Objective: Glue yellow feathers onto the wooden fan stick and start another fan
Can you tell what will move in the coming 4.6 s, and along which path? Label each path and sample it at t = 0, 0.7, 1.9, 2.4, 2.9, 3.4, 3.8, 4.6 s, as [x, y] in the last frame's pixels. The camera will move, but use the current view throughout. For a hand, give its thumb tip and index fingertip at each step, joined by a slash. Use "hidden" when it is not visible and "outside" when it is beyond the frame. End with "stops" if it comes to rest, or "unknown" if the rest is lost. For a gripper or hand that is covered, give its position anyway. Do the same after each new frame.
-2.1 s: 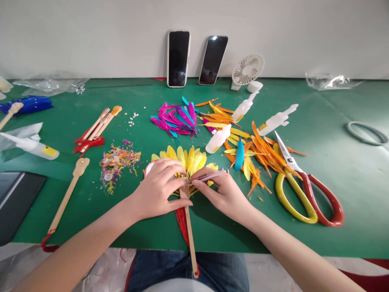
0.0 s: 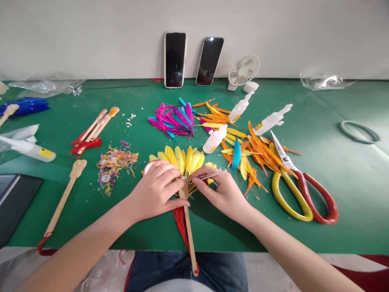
yellow feather fan with wooden handle: [184, 178] [183, 178] [181, 178] [181, 178] [181, 178] [181, 178] [173, 174] [181, 172]
small round dish of beads: [150, 168] [152, 168] [160, 177] [162, 176] [158, 176] [145, 171] [146, 171] [124, 183]
pale pink metal tweezers: [208, 176] [216, 169] [225, 164] [220, 153] [204, 149] [207, 147] [180, 177] [186, 176]
left hand: [189, 204]/[185, 185] [192, 213]/[189, 189] [174, 175]/[174, 177] [160, 168]/[165, 167] [163, 178]/[162, 172] [153, 182]/[154, 153] [153, 180]/[152, 155] [133, 192]/[127, 162]
right hand: [193, 178]/[191, 185] [198, 172]/[199, 184] [208, 163]/[205, 169] [205, 152]/[200, 152] [195, 147]/[190, 149] [197, 144]/[196, 148] [169, 197]/[170, 194] [185, 195]/[176, 193]

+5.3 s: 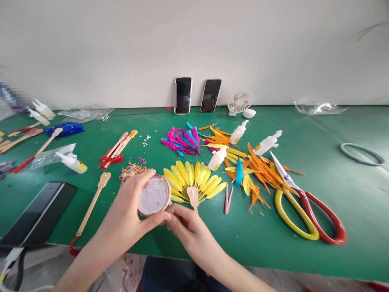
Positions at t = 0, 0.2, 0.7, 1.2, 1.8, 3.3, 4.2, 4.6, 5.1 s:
yellow feather fan with wooden handle: [192, 187] [192, 187] [192, 187] [192, 187] [192, 187] [193, 185] [192, 182] [185, 177] [171, 155]
small round dish of beads: [154, 195] [147, 196] [157, 216] [155, 217] [155, 215] [158, 215] [157, 217] [155, 218] [148, 227]
pale pink metal tweezers: [188, 191] [185, 192] [165, 197] [164, 200] [165, 200] [200, 199] [204, 202] [196, 201] [181, 167]
left hand: [163, 207]/[156, 172] [156, 205]/[149, 174] [162, 223]/[157, 193] [158, 226]/[154, 196] [161, 228]/[156, 198] [153, 214]/[158, 218] [151, 213]/[156, 213] [156, 212]/[157, 219] [177, 238]/[176, 246]
right hand: [163, 212]/[162, 228] [180, 202]/[184, 217] [162, 214]/[162, 220] [161, 217]/[162, 223] [160, 218]/[160, 221] [199, 217]/[193, 226] [200, 217]/[194, 229] [190, 216]/[184, 228] [176, 188]/[167, 194]

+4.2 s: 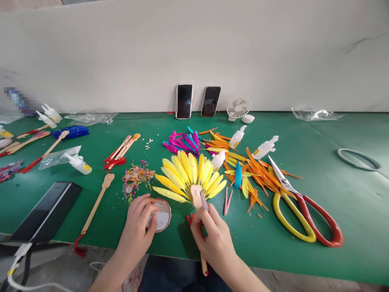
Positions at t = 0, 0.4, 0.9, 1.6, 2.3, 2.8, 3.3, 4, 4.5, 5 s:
yellow feather fan with wooden handle: [193, 183] [186, 178] [174, 157] [104, 111] [106, 127] [109, 131] stops
small round dish of beads: [159, 216] [158, 216] [152, 223] [152, 223] [152, 223] [152, 223] [152, 223] [152, 223] [156, 219] [154, 219]
pale pink metal tweezers: [204, 202] [197, 201] [183, 168] [211, 174] [218, 176] [212, 181] [208, 181] [184, 191] [169, 197] [166, 199]
left hand: [153, 212]/[159, 213] [158, 211]/[160, 218] [179, 233]/[178, 242] [119, 147]/[119, 154] [103, 141]/[106, 143] [106, 144]/[105, 147] [142, 153]/[140, 165] [155, 198]/[176, 201] [155, 236]/[152, 201] [155, 230]/[150, 201]
right hand: [200, 217]/[195, 228] [191, 215]/[186, 226] [178, 188]/[170, 193] [190, 180]/[191, 182] [196, 188]/[193, 188] [194, 189]/[191, 189] [193, 189]/[187, 187] [176, 201]/[170, 202] [166, 213]/[162, 217] [166, 214]/[164, 218]

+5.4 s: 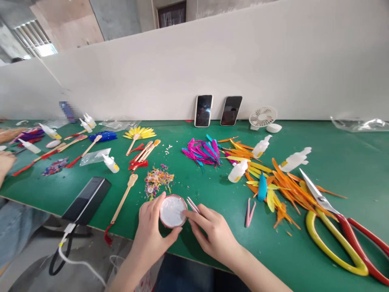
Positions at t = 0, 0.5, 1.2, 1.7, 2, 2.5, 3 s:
small round dish of beads: [173, 211] [184, 218] [123, 181] [111, 191] [134, 205] [173, 168] [179, 158]
pale pink metal tweezers: [193, 206] [208, 195] [214, 190] [212, 192] [213, 192] [223, 191] [220, 189]
left hand: [174, 222]/[165, 193] [180, 230]/[176, 200] [129, 186]/[114, 168] [118, 195]/[106, 179] [137, 214]/[129, 193] [176, 175]/[171, 158] [180, 163]/[176, 148]
right hand: [192, 219]/[182, 215] [203, 208]/[192, 206] [214, 195]/[209, 185] [212, 196]/[209, 193] [213, 196]/[210, 193] [222, 192]/[222, 194] [218, 190]/[214, 189]

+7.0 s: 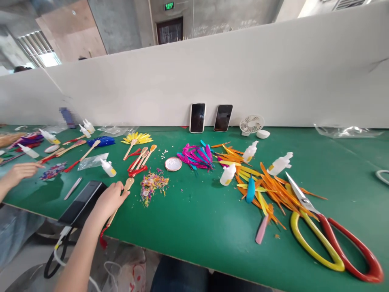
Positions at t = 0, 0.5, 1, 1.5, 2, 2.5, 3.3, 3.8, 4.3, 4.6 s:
wooden fan stick with red tassel: [120, 200] [120, 197] [133, 226] [189, 231] [188, 217] [193, 216] [193, 218] [189, 219] [185, 215] [191, 219]
left hand: [127, 188]/[124, 191] [123, 191]/[122, 194] [141, 206]/[143, 212] [192, 224]/[191, 236] [193, 204]/[193, 212] [198, 205]/[196, 213] [197, 207]/[195, 213] [195, 206]/[193, 215] [191, 201]/[189, 209] [197, 209]/[196, 215]

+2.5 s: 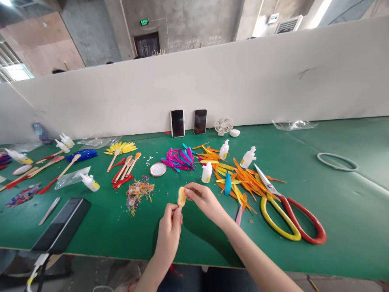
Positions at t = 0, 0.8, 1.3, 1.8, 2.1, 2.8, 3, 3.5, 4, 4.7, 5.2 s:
wooden fan stick with red tassel: [177, 219] [177, 221] [173, 223] [170, 219] [175, 222] [175, 221] [175, 221] [174, 220] [173, 220] [171, 220] [179, 226]
left hand: [181, 207]/[180, 216] [180, 209]/[180, 216] [178, 209]/[178, 218] [173, 205]/[174, 213] [180, 211]/[181, 218] [178, 210]/[181, 217] [177, 210]/[179, 216] [176, 208]/[178, 214] [177, 208]/[178, 215] [175, 207]/[177, 215] [183, 214]/[184, 224]
right hand: [184, 189]/[183, 194] [183, 191]/[189, 198] [186, 192]/[191, 200] [180, 200]/[180, 193] [181, 192]/[187, 200] [184, 189]/[191, 203] [184, 190]/[190, 203] [185, 192]/[190, 201] [181, 192]/[187, 202] [192, 184]/[189, 191] [185, 194]/[188, 201]

